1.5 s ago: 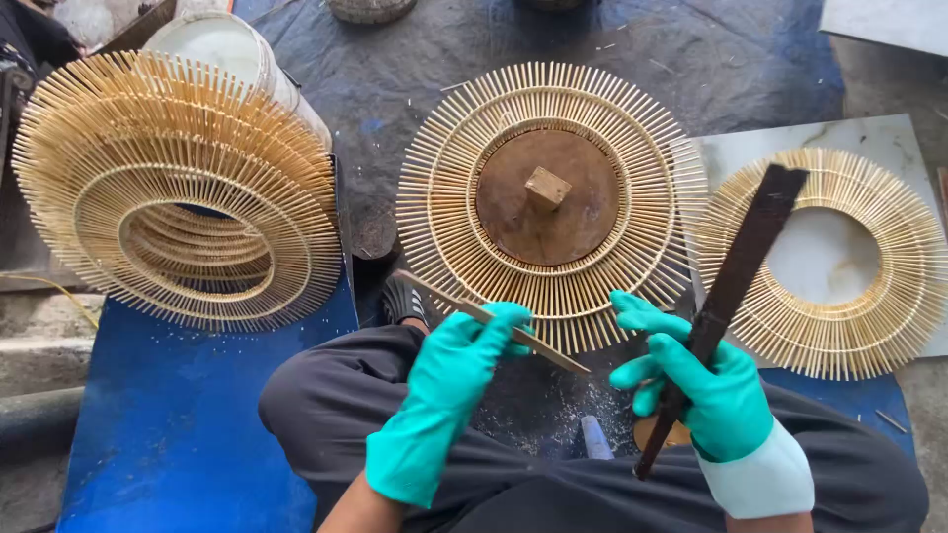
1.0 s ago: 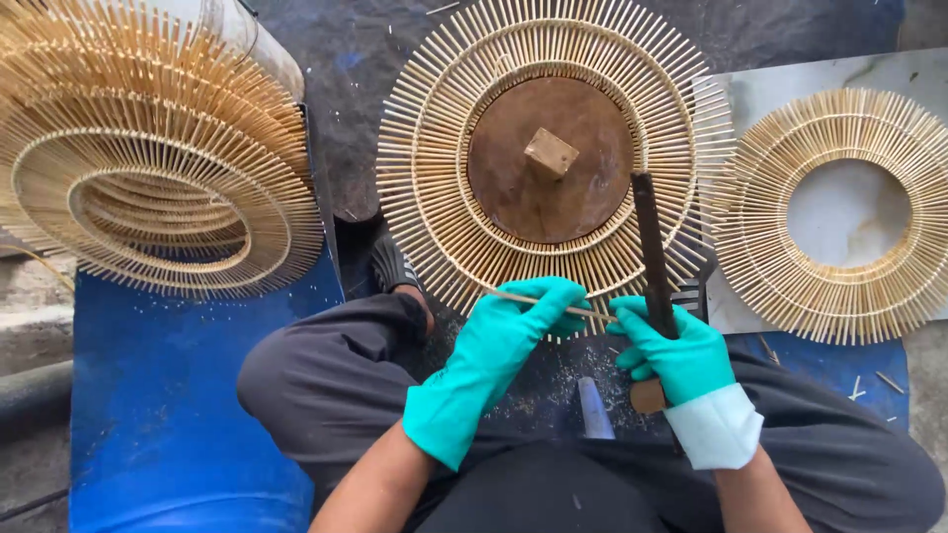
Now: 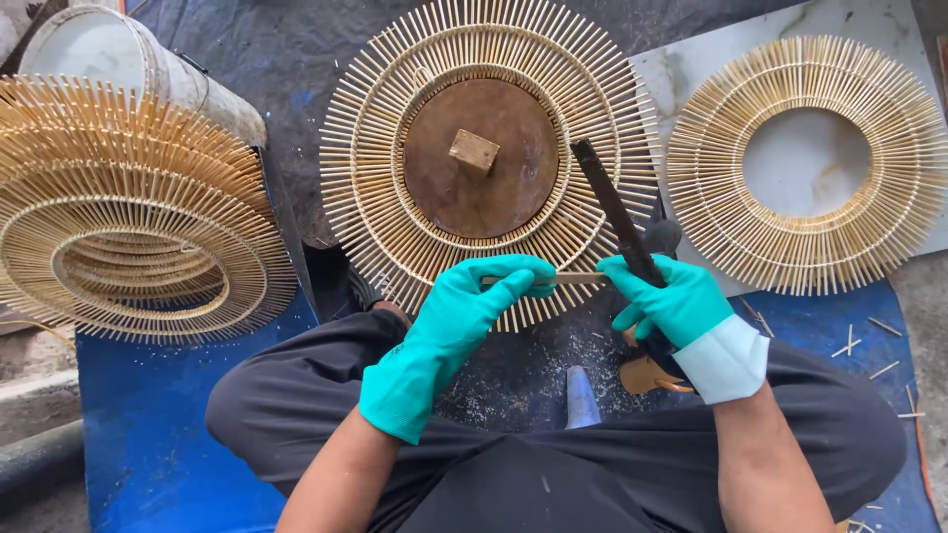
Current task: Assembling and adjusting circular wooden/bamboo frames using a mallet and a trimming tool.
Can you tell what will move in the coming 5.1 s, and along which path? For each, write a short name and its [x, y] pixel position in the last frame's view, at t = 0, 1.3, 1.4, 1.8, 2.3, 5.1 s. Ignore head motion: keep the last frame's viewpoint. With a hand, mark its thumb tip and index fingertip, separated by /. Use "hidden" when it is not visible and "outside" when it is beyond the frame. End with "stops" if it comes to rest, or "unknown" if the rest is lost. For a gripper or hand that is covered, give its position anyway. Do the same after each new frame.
long dark metal trimming knife: [634, 252] [744, 221] [750, 219] [674, 211] [663, 216] [652, 290]
flat bamboo stick: [555, 278] [712, 248] [722, 246] [663, 238] [654, 246] [545, 263]
left hand: [527, 276]/[545, 264] [498, 236]/[439, 180] [494, 237]/[445, 173] [499, 222]/[449, 154] [494, 217]/[449, 145] [488, 186]/[453, 123]
right hand: [612, 271]/[607, 271] [709, 240]/[710, 242] [717, 237]/[719, 237] [655, 230]/[659, 233] [645, 240]/[649, 247] [579, 262]/[563, 259]

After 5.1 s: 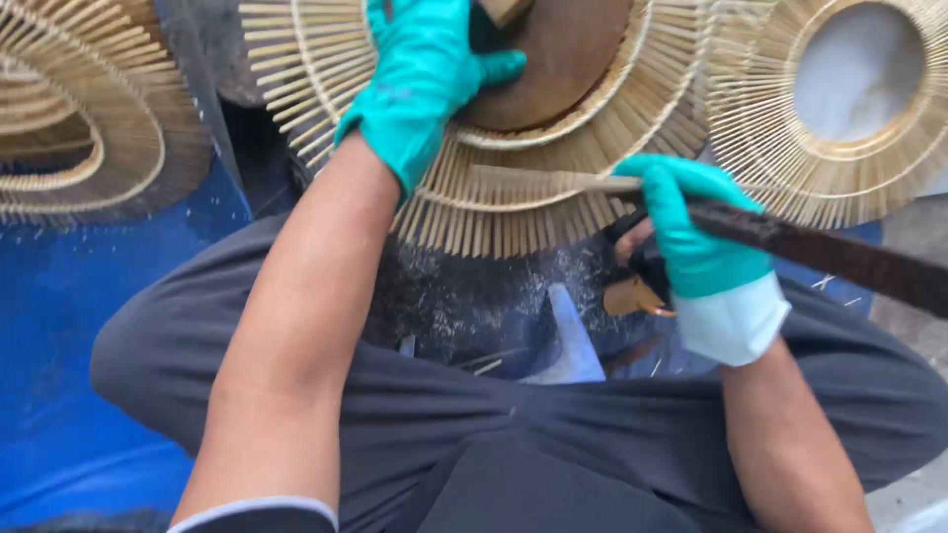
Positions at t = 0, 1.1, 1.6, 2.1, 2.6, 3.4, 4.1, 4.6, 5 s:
circular bamboo spoke frame: [511, 30] hidden hidden hidden [516, 9] outside [505, 5] [514, 9] [505, 25]
brown wooden disc with block handle: [511, 30] hidden hidden hidden [516, 9] outside [506, 2] [515, 6] [505, 25]
long dark metal trimming knife: [778, 237] [812, 136] [762, 187] [775, 209] [892, 96] [897, 92] [863, 90] [836, 92] [839, 123]
flat bamboo stick: [607, 184] [760, 147] [612, 152] [610, 176] [804, 125] [811, 123] [772, 121] [764, 122] [759, 153]
right hand: [666, 185]/[634, 180] [759, 133]/[756, 149] [686, 137]/[655, 140] [682, 161]/[644, 159] [811, 105]/[811, 114] [801, 109]/[798, 120] [768, 112]/[764, 123] [759, 106]/[759, 113] [757, 136]/[752, 150]

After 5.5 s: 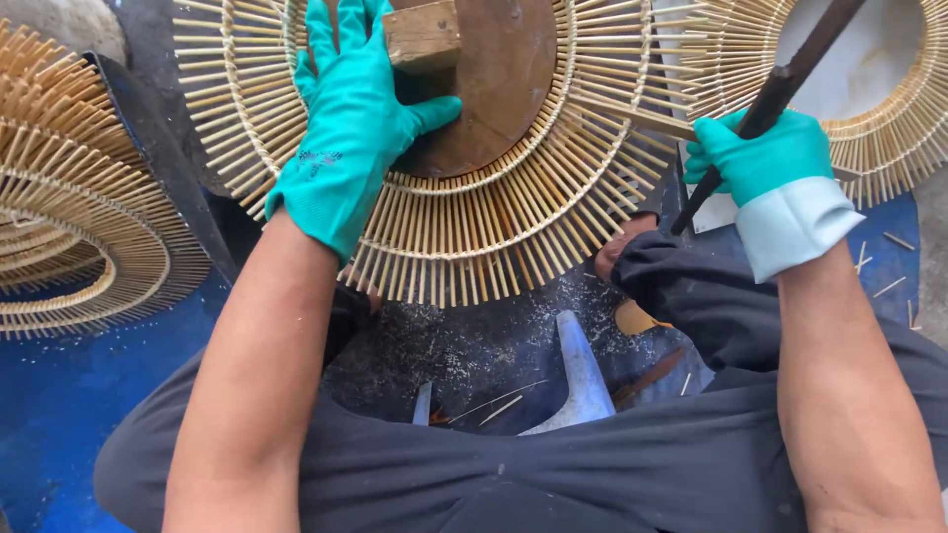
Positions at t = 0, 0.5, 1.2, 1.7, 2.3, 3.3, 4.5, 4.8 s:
long dark metal trimming knife: [776, 95] [814, 103] [756, 108] [788, 99] [741, 123] [718, 293] [773, 264] [782, 251]
flat bamboo stick: [708, 136] [721, 143] [702, 154] [713, 141] [688, 158] [575, 274] [597, 214] [616, 205]
left hand: [452, 114]/outside [429, 130]/[385, 23] [444, 112]/outside [459, 123]/[387, 18] [452, 113]/[401, 1] [450, 105]/[397, 9] [446, 118]/outside [445, 126]/[370, 13]
right hand: [707, 125]/[710, 137] [722, 140]/[718, 153] [690, 138]/[694, 151] [710, 124]/[714, 134] [678, 147]/[680, 163] [592, 237]/[568, 223] [639, 183]/[615, 170] [645, 182]/[623, 166]

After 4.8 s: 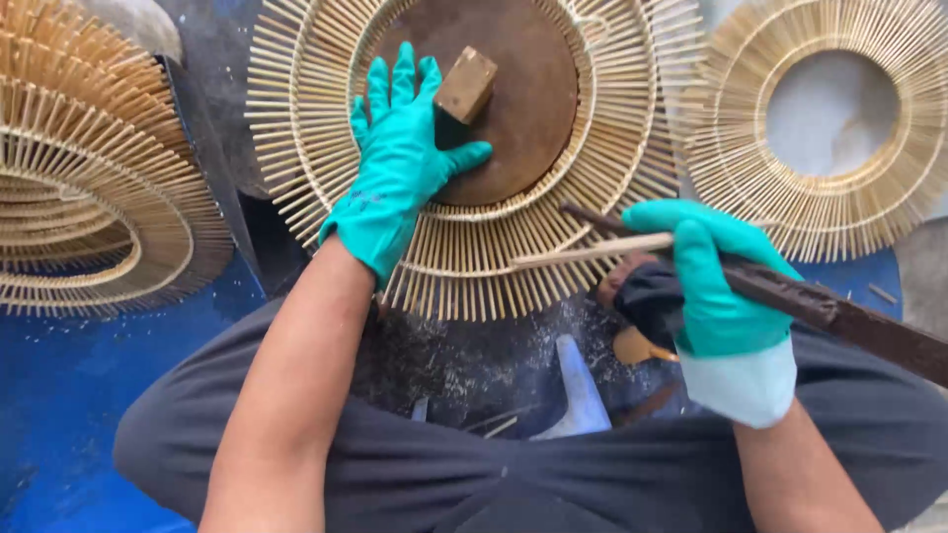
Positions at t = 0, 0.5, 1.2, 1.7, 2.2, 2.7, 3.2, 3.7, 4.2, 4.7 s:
long dark metal trimming knife: [785, 295] [850, 166] [797, 155] [872, 185] [822, 240] [842, 209] [817, 244] [842, 156] [783, 147] [824, 150]
flat bamboo stick: [640, 244] [753, 179] [712, 191] [731, 166] [672, 198] [708, 164] [672, 205] [762, 180] [698, 187] [739, 176]
left hand: [480, 161]/[423, 59] [475, 165]/[426, 60] [463, 169]/[432, 59] [470, 151]/[431, 42] [465, 153]/[435, 36] [481, 149]/[414, 40] [468, 164]/[431, 55] [466, 149]/[414, 46] [462, 145]/[422, 35] [465, 161]/[426, 47]
right hand: [667, 226]/[647, 211] [756, 166]/[752, 172] [707, 177]/[708, 184] [755, 160]/[734, 165] [687, 185]/[675, 174] [726, 158]/[709, 152] [698, 190]/[688, 177] [753, 165]/[752, 172] [697, 179]/[699, 184] [730, 164]/[727, 173]

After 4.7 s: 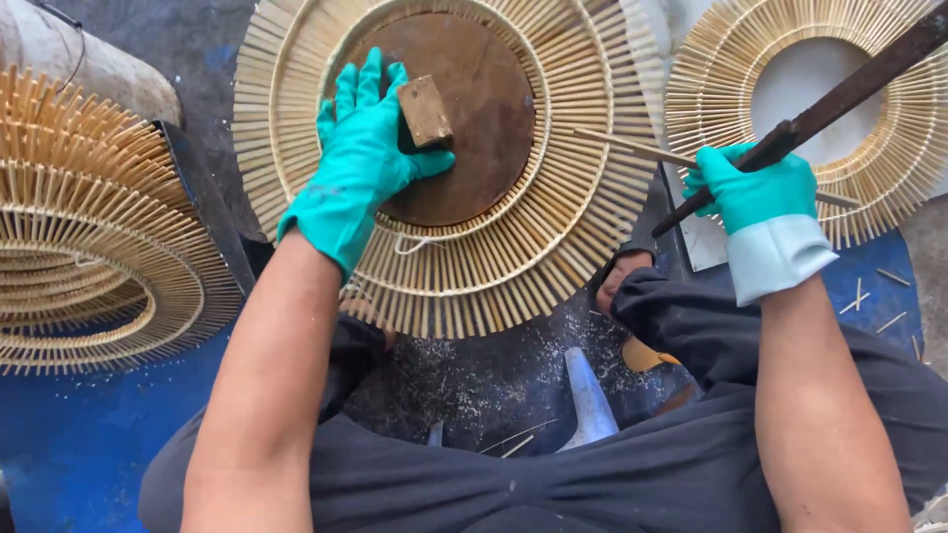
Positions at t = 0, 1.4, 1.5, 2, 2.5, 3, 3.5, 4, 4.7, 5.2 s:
long dark metal trimming knife: [792, 133] [645, 337] [655, 335] [640, 342] [777, 213] [725, 148] [660, 352] [647, 349] [787, 239] [718, 160]
flat bamboo stick: [714, 166] [603, 316] [616, 310] [599, 321] [711, 231] [691, 183] [615, 328] [602, 337] [712, 258] [687, 193]
left hand: [447, 176]/[399, 72] [449, 186]/[402, 84] [448, 188]/[403, 85] [435, 176]/[417, 79] [461, 163]/[393, 75] [458, 177]/[398, 76] [456, 165]/[392, 73] [448, 172]/[399, 74] [433, 174]/[419, 85] [463, 182]/[400, 86]
right hand: [703, 155]/[703, 164] [640, 315]/[618, 290] [635, 315]/[614, 289] [627, 326]/[605, 302] [711, 228]/[748, 184] [673, 176]/[720, 133] [644, 336]/[630, 303] [633, 330]/[622, 295] [722, 254]/[762, 201] [663, 185]/[736, 134]

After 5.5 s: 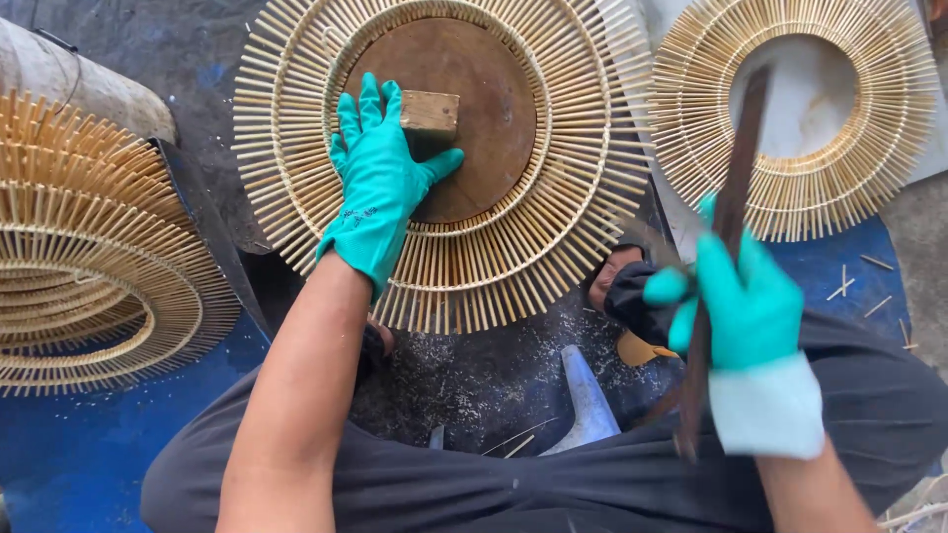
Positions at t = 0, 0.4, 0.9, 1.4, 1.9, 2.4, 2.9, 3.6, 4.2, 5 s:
circular bamboo spoke frame: [440, 121] [437, 114] [431, 126] [443, 133] [446, 137] [440, 118] [441, 137] [452, 130] [446, 132] [421, 116]
brown wooden disc with block handle: [438, 121] [435, 114] [429, 126] [441, 133] [445, 137] [438, 118] [440, 137] [451, 130] [445, 132] [421, 115]
long dark metal trimming knife: [724, 252] [634, 344] [650, 327] [821, 169] [707, 144] [626, 362] [639, 352] [789, 186] [724, 166] [654, 197]
flat bamboo stick: [667, 259] [599, 325] [621, 314] [711, 211] [681, 183] [590, 334] [607, 360] [708, 221] [676, 200] [621, 229]
left hand: [459, 165]/[389, 83] [457, 160]/[382, 81] [441, 177]/[384, 85] [455, 183]/[389, 100] [460, 195]/[396, 103] [461, 176]/[390, 98] [450, 191]/[397, 99] [463, 189]/[407, 99] [463, 186]/[405, 99] [459, 164]/[374, 100]
right hand: [699, 248]/[703, 210] [619, 327]/[604, 295] [640, 313]/[617, 291] [727, 197]/[741, 157] [654, 171]/[679, 178] [625, 327]/[617, 293] [638, 318]/[620, 286] [720, 212]/[727, 197] [663, 191]/[680, 201] [607, 218]/[621, 229]

